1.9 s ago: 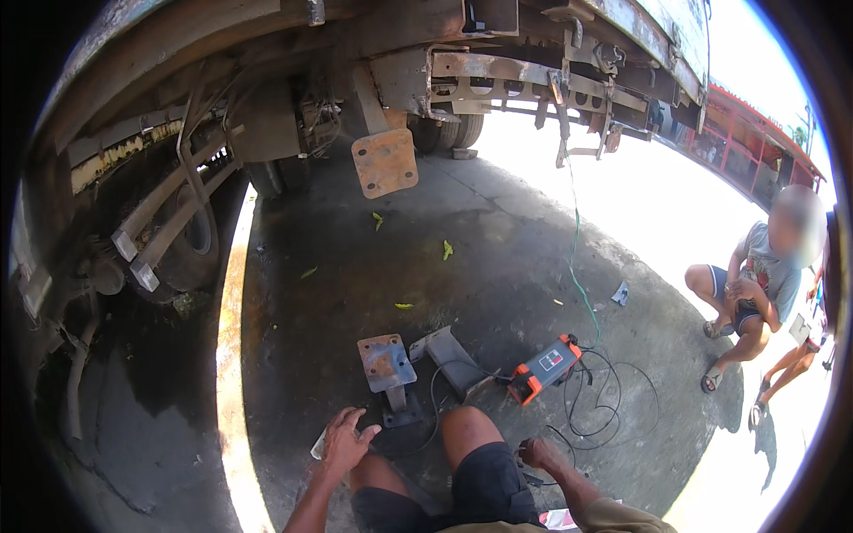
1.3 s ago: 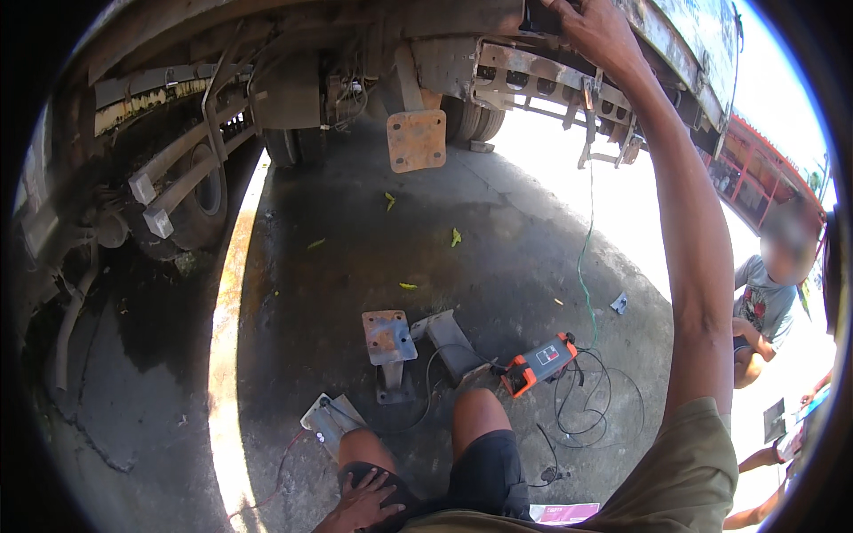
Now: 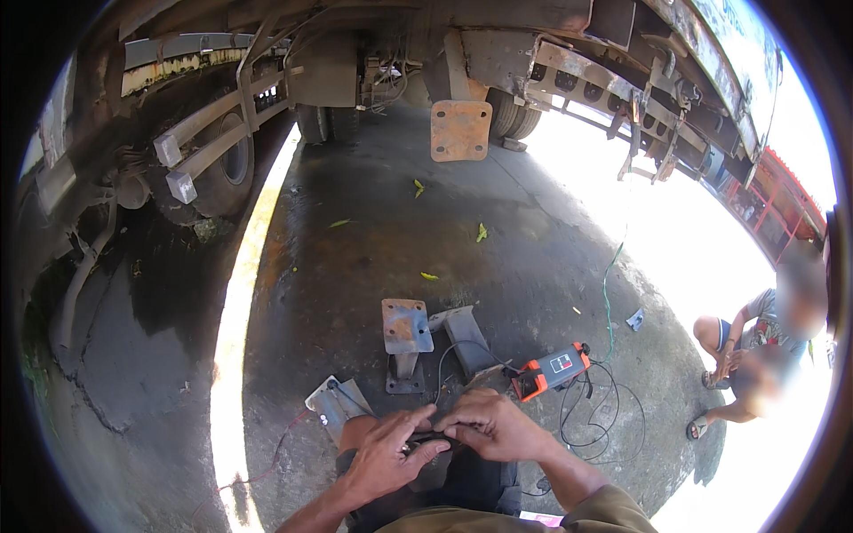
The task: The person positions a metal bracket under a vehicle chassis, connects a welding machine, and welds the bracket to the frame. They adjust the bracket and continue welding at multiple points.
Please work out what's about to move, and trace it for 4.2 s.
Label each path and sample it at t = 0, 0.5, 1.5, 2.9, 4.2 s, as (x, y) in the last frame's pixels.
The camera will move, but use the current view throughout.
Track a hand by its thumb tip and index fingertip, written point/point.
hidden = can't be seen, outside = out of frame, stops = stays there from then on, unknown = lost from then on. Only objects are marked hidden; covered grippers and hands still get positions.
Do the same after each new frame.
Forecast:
dark sunglasses: (429, 437) (431, 482) (424, 472) (435, 444) (637, 518)
left hand: (439, 442)/(427, 414) (421, 464)/(428, 466) (412, 468)/(411, 445) (382, 453)/(392, 448) unknown
right hand: (458, 430)/(442, 422) (444, 479)/(431, 472) (430, 455)/(423, 445) (467, 388)/(474, 388) unknown

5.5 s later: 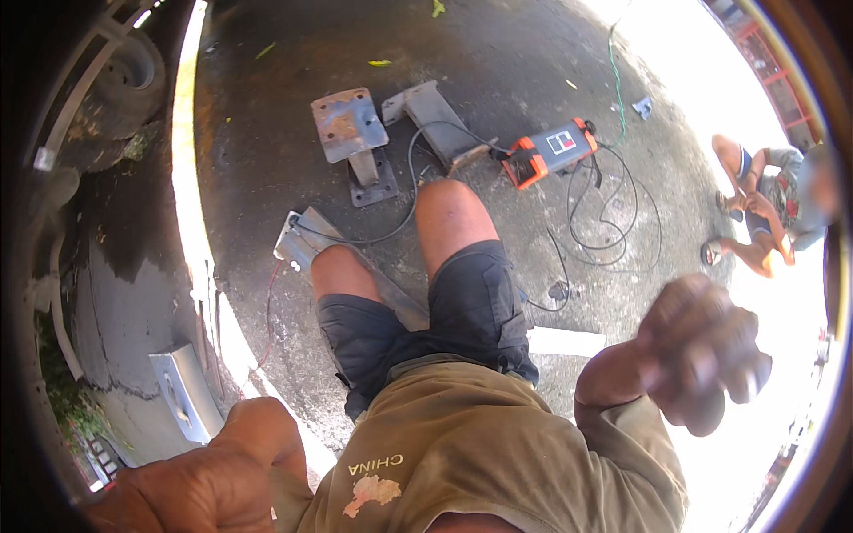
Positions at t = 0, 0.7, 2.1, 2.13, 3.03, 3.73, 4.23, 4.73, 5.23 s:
welding electrode holder: (517, 405) hidden outside outside outside outside outside outside outside
right hand: (704, 404)/(727, 370) (496, 291)/(499, 277) outside outside outside outside unknown

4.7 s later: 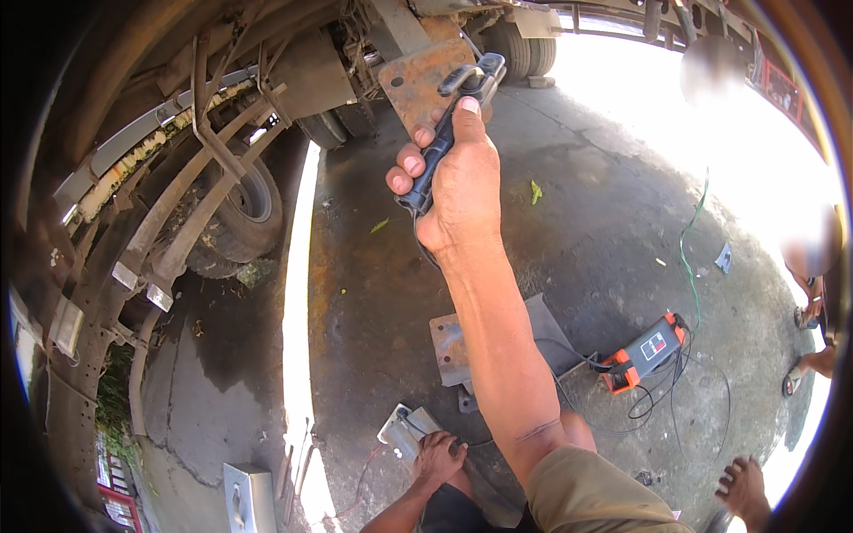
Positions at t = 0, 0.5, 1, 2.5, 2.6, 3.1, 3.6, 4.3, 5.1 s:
welding electrode holder: (453, 120) (463, 120) (488, 268) (463, 116) (455, 117) (491, 132) (506, 134) (466, 110) (446, 116)
right hand: (479, 106)/(446, 119) (480, 103)/(450, 121) (474, 303)/(475, 292) (456, 115)/(442, 127) (450, 121)/(437, 132) (507, 125)/(484, 131) (515, 126)/(494, 133) (459, 111)/(442, 119) (436, 123)/(424, 131)

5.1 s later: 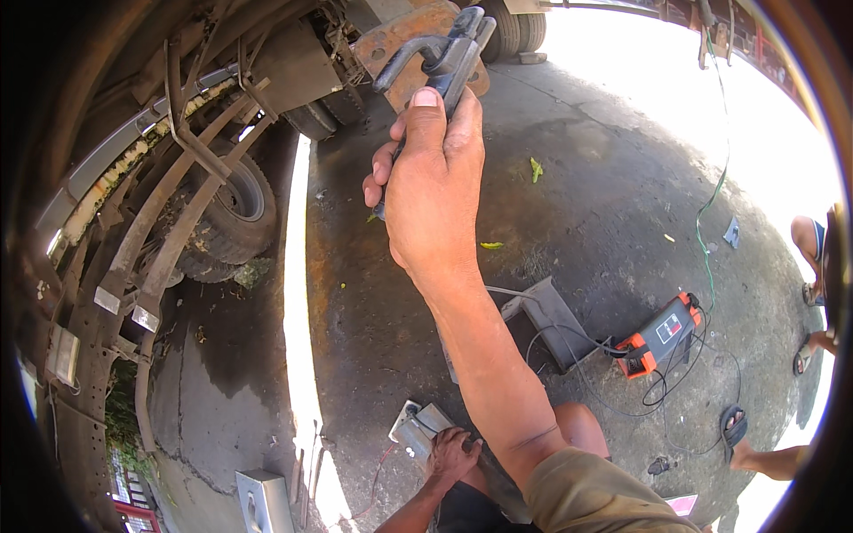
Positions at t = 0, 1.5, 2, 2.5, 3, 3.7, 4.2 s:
welding electrode holder: (440, 83) (460, 84) (427, 68) (408, 77) (404, 76) (411, 74) (416, 71)
right hand: (428, 92)/(415, 103) (443, 121)/(491, 87) (413, 103)/(458, 73) (395, 118)/(440, 86) (394, 115)/(440, 78) (399, 112)/(446, 76) (406, 107)/(448, 72)

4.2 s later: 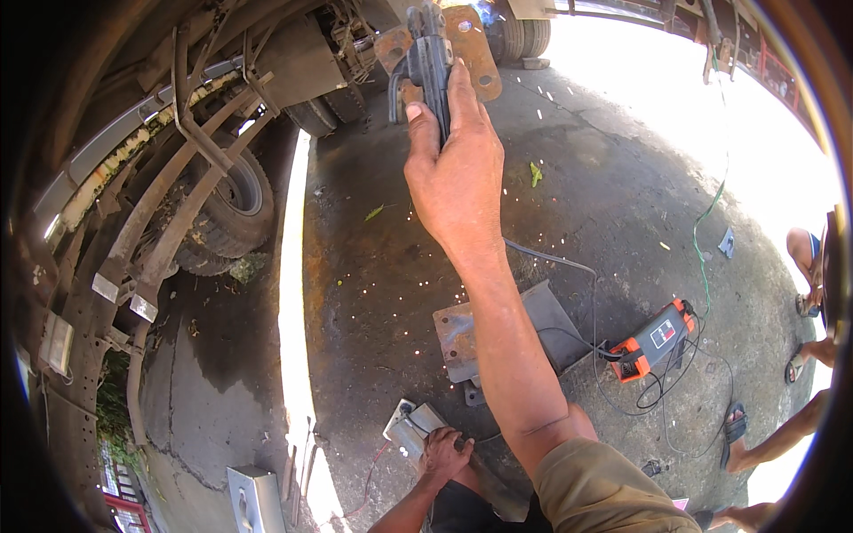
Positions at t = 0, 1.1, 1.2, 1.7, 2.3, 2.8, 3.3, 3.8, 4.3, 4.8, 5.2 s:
right hand: (421, 107)/(462, 75) (426, 110)/(466, 78) (428, 108)/(469, 74) (429, 109)/(468, 74) (432, 114)/(469, 71) (432, 107)/(470, 68) (433, 105)/(470, 64) (427, 100)/(468, 70) (429, 99)/(469, 69) (436, 100)/(471, 65) (439, 101)/(474, 68)

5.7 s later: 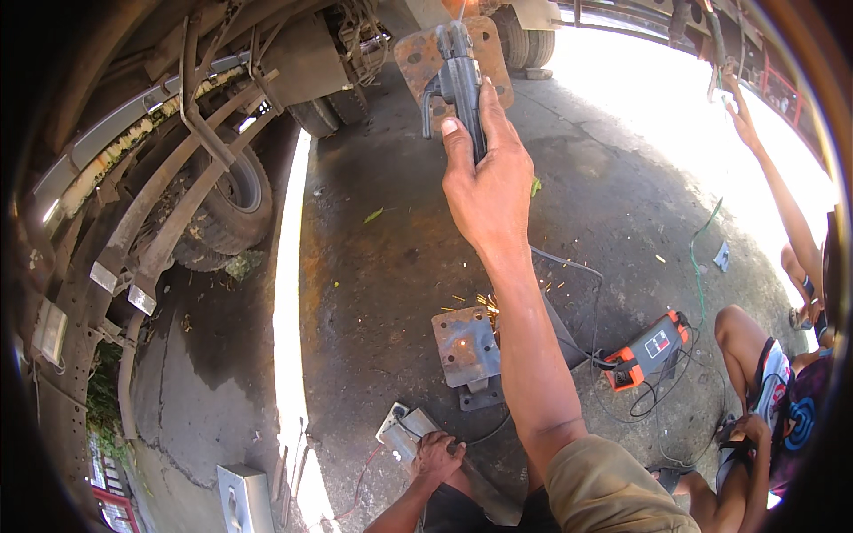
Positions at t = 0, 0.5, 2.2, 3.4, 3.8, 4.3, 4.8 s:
welding electrode holder: (461, 91) (461, 84) (457, 88) (460, 82) (458, 80) (460, 78) (465, 73)
right hand: (452, 122)/(487, 91) (457, 114)/(489, 80) (455, 118)/(486, 83) (457, 110)/(487, 77) (458, 109)/(485, 73) (459, 109)/(486, 69) (467, 102)/(491, 64)

